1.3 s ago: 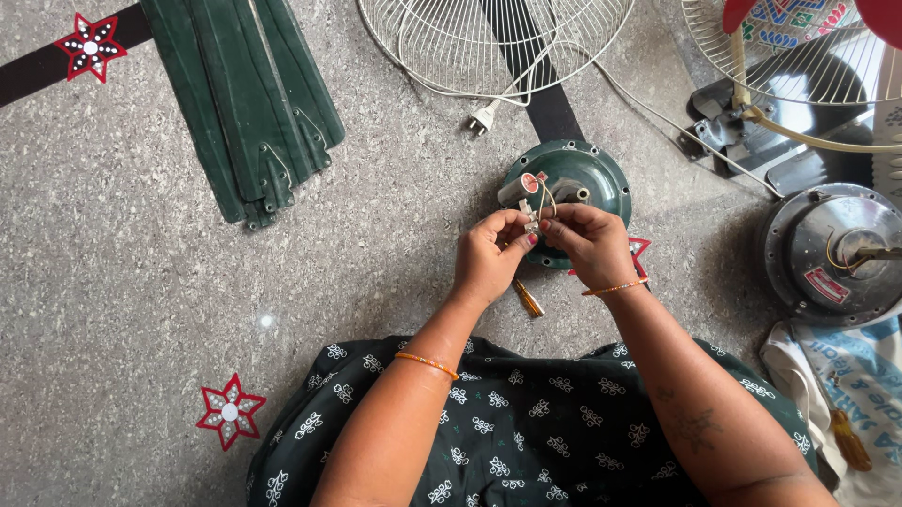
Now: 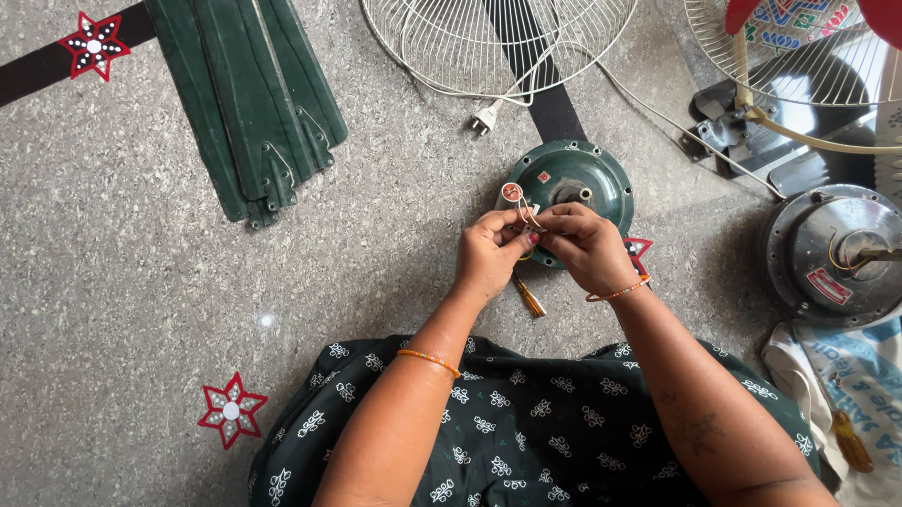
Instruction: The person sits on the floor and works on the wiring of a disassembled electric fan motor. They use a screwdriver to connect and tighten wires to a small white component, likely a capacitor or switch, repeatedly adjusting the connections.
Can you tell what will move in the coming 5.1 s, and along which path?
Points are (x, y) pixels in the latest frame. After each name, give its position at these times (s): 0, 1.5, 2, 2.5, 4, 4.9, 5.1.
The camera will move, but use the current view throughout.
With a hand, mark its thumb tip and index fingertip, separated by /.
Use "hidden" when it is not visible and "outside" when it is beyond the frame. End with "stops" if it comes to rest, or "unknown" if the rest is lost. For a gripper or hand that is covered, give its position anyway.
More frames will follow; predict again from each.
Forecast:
grey cylindrical capacitor with red end: (509, 197) (497, 212) (496, 213) (494, 212) (518, 201) stops
small white wire terminal block: (531, 225) (532, 234) (531, 233) (531, 232) (517, 236) (507, 231) (511, 232)
left hand: (535, 234)/(533, 211) (534, 243)/(530, 231) (532, 243)/(529, 228) (531, 241)/(531, 228) (513, 244)/(513, 223) (503, 234)/(506, 214) (508, 234)/(512, 216)
right hand: (540, 238)/(534, 222) (547, 235)/(546, 208) (545, 237)/(548, 205) (543, 238)/(544, 209) (555, 224)/(544, 204) (553, 220)/(555, 212) (552, 226)/(550, 219)

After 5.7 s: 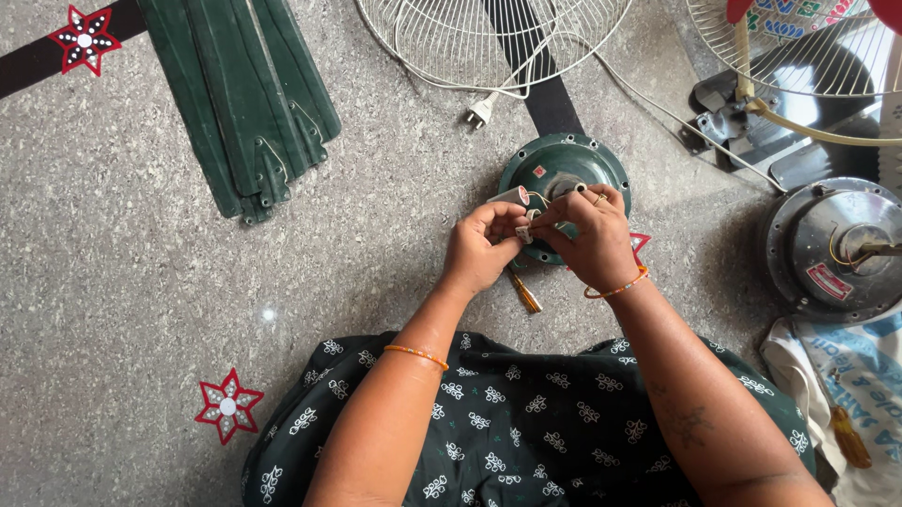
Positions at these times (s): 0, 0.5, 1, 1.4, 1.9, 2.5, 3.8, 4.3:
grey cylindrical capacitor with red end: (510, 199) (510, 200) (510, 200) (508, 201) (507, 201) (506, 207) (498, 211) (496, 211)
left hand: (524, 236)/(523, 211) (525, 234)/(520, 204) (526, 231)/(524, 209) (519, 231)/(527, 209) (516, 230)/(525, 211) (517, 235)/(527, 217) (519, 240)/(539, 215) (526, 240)/(539, 222)

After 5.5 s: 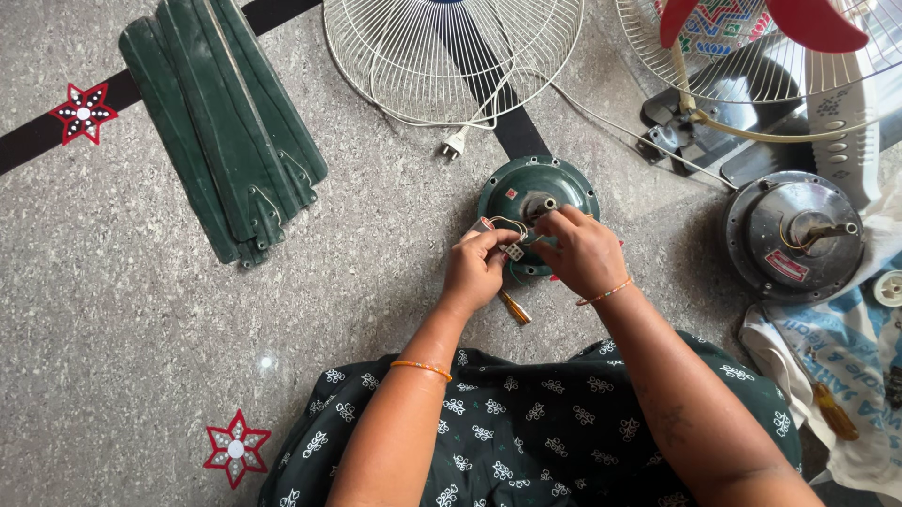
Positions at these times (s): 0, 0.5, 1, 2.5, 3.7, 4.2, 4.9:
right hand: (536, 249)/(542, 234) (534, 258)/(530, 240) (522, 243)/(529, 238) (520, 246)/(524, 231) (524, 241)/(534, 239) (522, 243)/(535, 239) (539, 239)/(543, 210)

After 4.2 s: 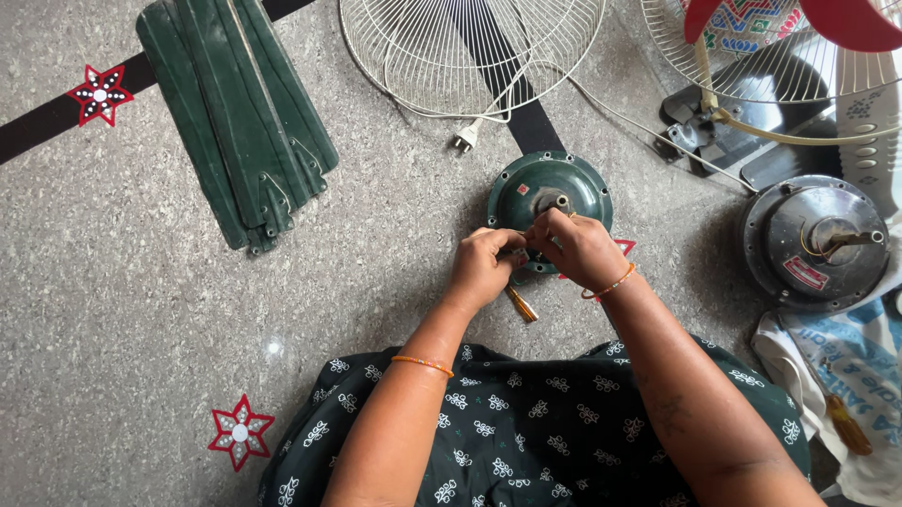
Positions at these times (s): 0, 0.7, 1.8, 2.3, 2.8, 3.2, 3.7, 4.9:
small white wire terminal block: (519, 249) hidden (516, 232) (505, 236) (508, 239) (533, 245) (539, 242) (539, 217)
left hand: (523, 259)/(523, 240) (523, 262)/(532, 247) (516, 239)/(514, 224) (507, 237)/(501, 222) (511, 247)/(504, 230) (540, 256)/(535, 235) (545, 250)/(543, 230) (539, 223)/(539, 206)
right hand: (532, 241)/(545, 237) (549, 237)/(554, 208) outside (837, 377)/(839, 366) (804, 370)/(806, 366) (824, 373)/(825, 377) (856, 273)/(860, 267) (559, 217)/(568, 203)

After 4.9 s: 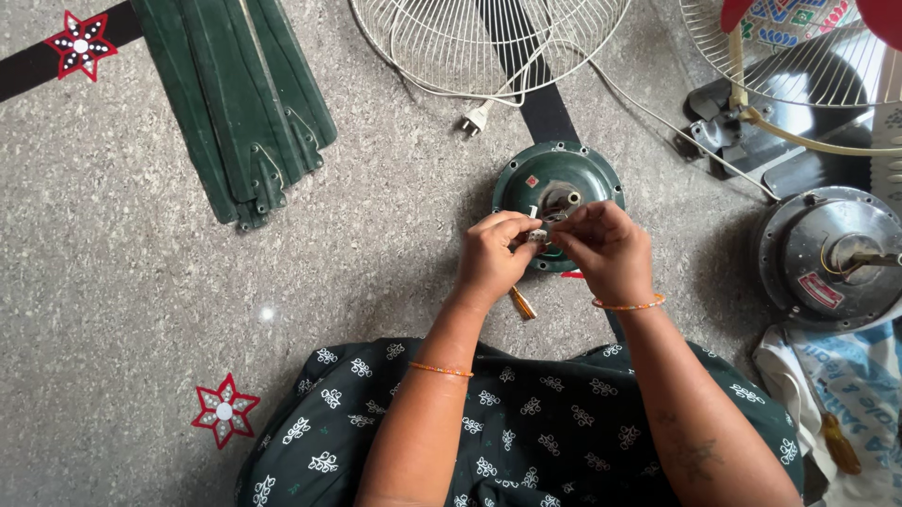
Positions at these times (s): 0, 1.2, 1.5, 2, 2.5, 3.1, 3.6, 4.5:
right hand: (559, 237)/(571, 222) (547, 236)/(533, 222) (545, 236)/(537, 225) (546, 239)/(536, 227) (545, 241)/(539, 228) (542, 252)/(557, 235) stops

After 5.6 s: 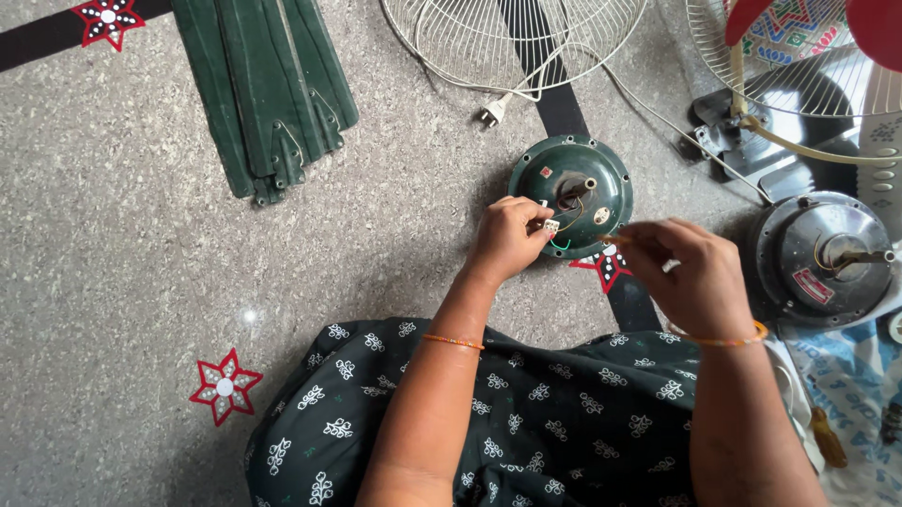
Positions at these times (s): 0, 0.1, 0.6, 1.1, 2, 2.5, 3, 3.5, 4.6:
small orange-handled screwdriver: (620, 241) (602, 232) (592, 229) (588, 227) stops
right hand: (623, 256)/(622, 239) (615, 243)/(616, 226) (599, 236)/(601, 221) (597, 235)/(601, 220) (594, 243)/(594, 228) (593, 236)/(599, 220) (589, 233)/(598, 220) (594, 231)/(599, 225) (591, 231)/(606, 231)

